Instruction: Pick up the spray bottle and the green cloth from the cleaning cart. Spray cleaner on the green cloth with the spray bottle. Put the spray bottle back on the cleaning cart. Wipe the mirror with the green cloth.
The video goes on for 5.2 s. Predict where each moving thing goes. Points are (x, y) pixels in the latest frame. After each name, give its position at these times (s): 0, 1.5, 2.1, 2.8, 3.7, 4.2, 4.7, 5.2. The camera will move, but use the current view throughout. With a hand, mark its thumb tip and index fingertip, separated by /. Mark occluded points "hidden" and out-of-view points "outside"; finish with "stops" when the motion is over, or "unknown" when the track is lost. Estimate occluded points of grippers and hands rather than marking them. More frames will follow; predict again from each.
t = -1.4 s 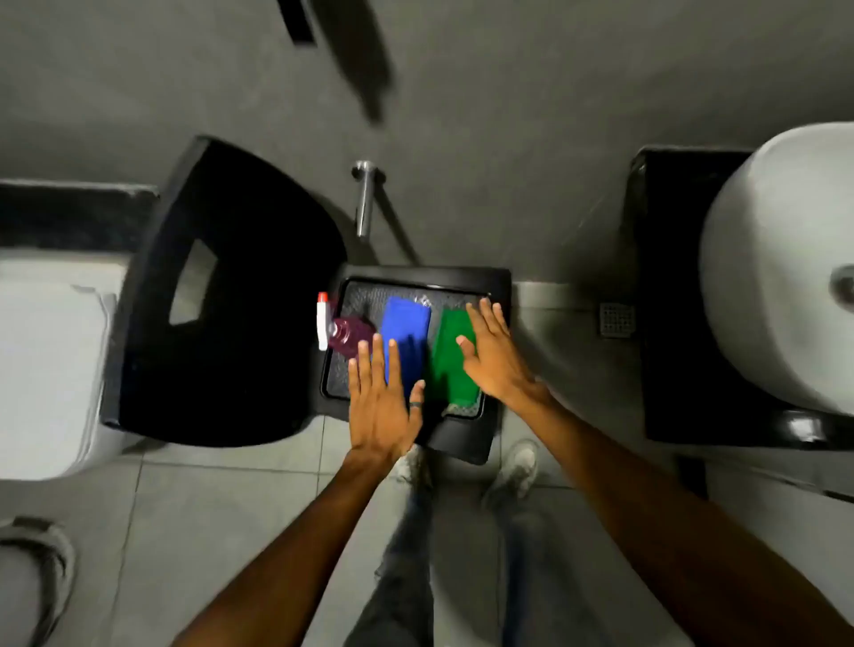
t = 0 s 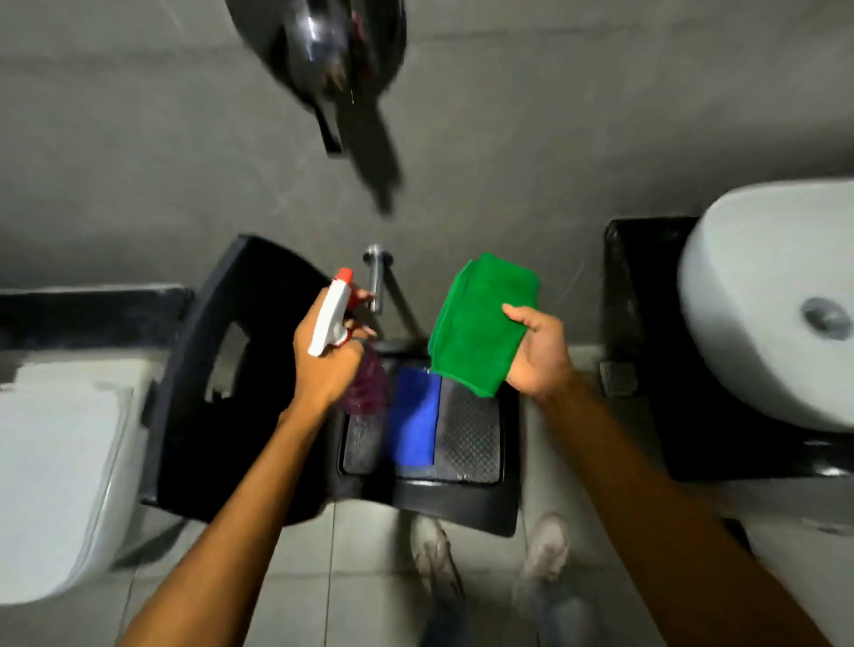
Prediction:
pink spray bottle: (358, 363) (279, 91) outside (342, 383) (361, 409) (361, 409) hidden hidden
green cloth: (483, 324) hidden hidden (478, 257) (466, 353) outside hidden hidden

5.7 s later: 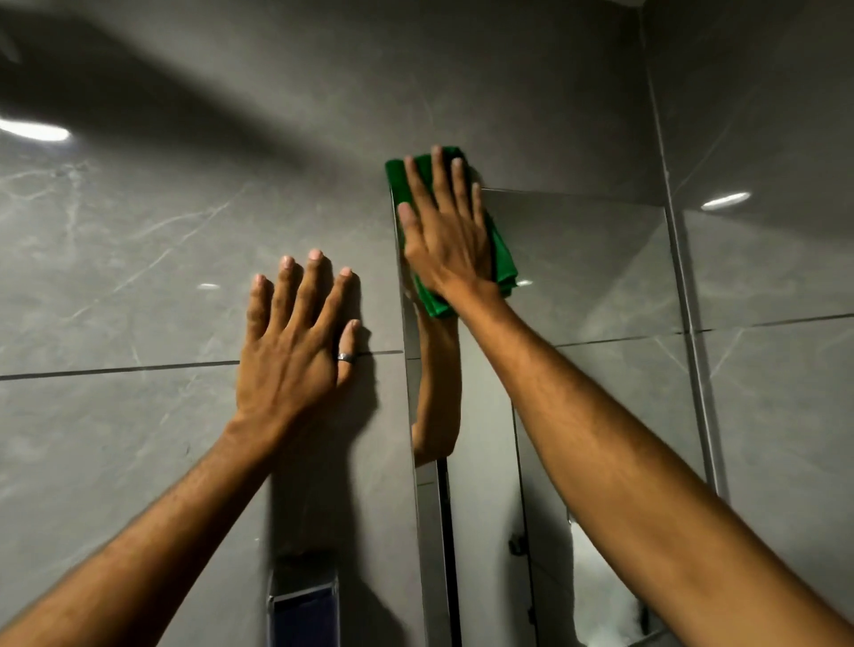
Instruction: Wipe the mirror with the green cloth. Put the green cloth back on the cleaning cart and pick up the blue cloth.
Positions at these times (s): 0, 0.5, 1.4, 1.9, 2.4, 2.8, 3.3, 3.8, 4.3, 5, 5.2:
green cloth: (448, 232) (599, 261) (443, 360) (659, 422) (521, 478) (505, 551) (699, 566) (550, 610) outside hidden hidden
left hand: (356, 327)/(337, 266) (373, 357)/(340, 288) (374, 393)/(338, 323) (384, 422)/(352, 345) (390, 420)/(357, 344) (385, 436)/(355, 358) (375, 437)/(348, 361) (385, 431)/(354, 358) (378, 434)/(352, 369) unknown
right hand: (406, 207)/(415, 162) (580, 231)/(589, 196) (394, 350)/(401, 299) (653, 396)/(669, 366) (485, 452)/(507, 405) (464, 554)/(471, 494) (680, 537)/(707, 510) (531, 596)/(540, 551) outside unknown

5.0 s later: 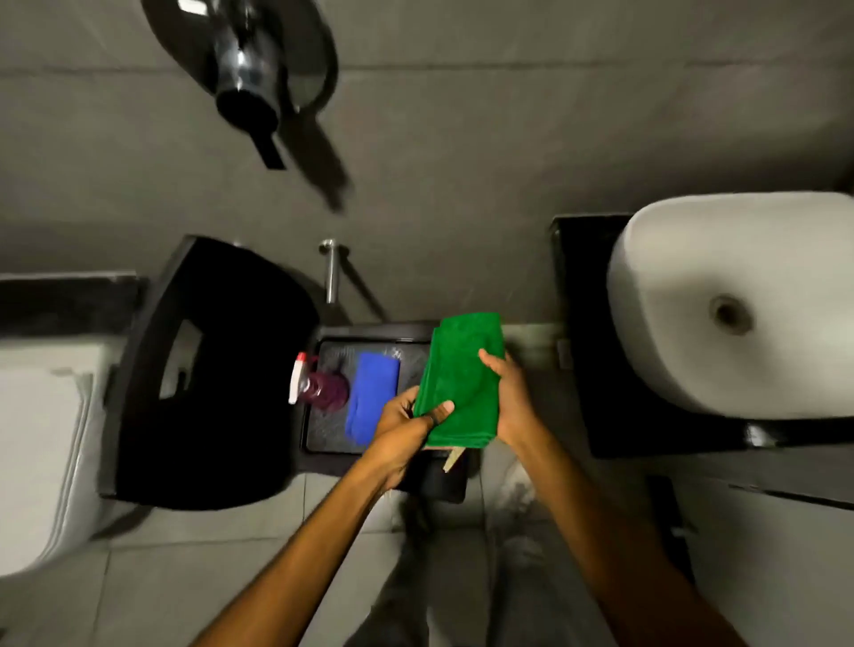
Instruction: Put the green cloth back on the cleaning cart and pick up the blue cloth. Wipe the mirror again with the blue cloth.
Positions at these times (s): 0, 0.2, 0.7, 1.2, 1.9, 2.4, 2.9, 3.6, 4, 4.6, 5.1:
green cloth: (462, 380) (426, 404) (413, 397) (423, 393) hidden hidden hidden hidden hidden hidden hidden
blue cloth: (372, 396) (372, 396) (372, 396) (409, 389) hidden hidden hidden hidden hidden hidden hidden
left hand: (448, 414)/(450, 403) (416, 434)/(413, 422) (372, 415)/(339, 423) (411, 377)/(411, 379) unknown
right hand: (474, 362)/(458, 353) (439, 395)/(435, 375) (424, 391)/(427, 372) (427, 360)/(403, 379) unknown

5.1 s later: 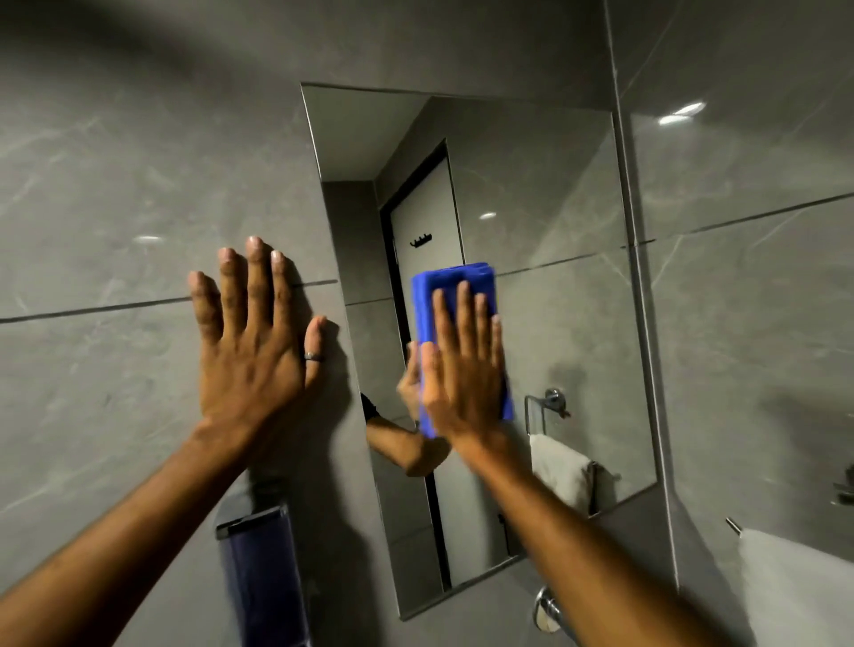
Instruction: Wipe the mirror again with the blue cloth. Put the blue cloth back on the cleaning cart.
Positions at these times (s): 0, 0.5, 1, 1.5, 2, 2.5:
blue cloth: (460, 350) (553, 439) (593, 475) (379, 576) outside hidden
left hand: (320, 320)/(269, 249) (324, 381)/(294, 304) (325, 382)/(300, 305) (328, 378)/(301, 305) outside unknown
right hand: (430, 342)/(447, 297) (532, 432)/(549, 392) (573, 464)/(594, 428) (364, 584)/(353, 536) outside outside

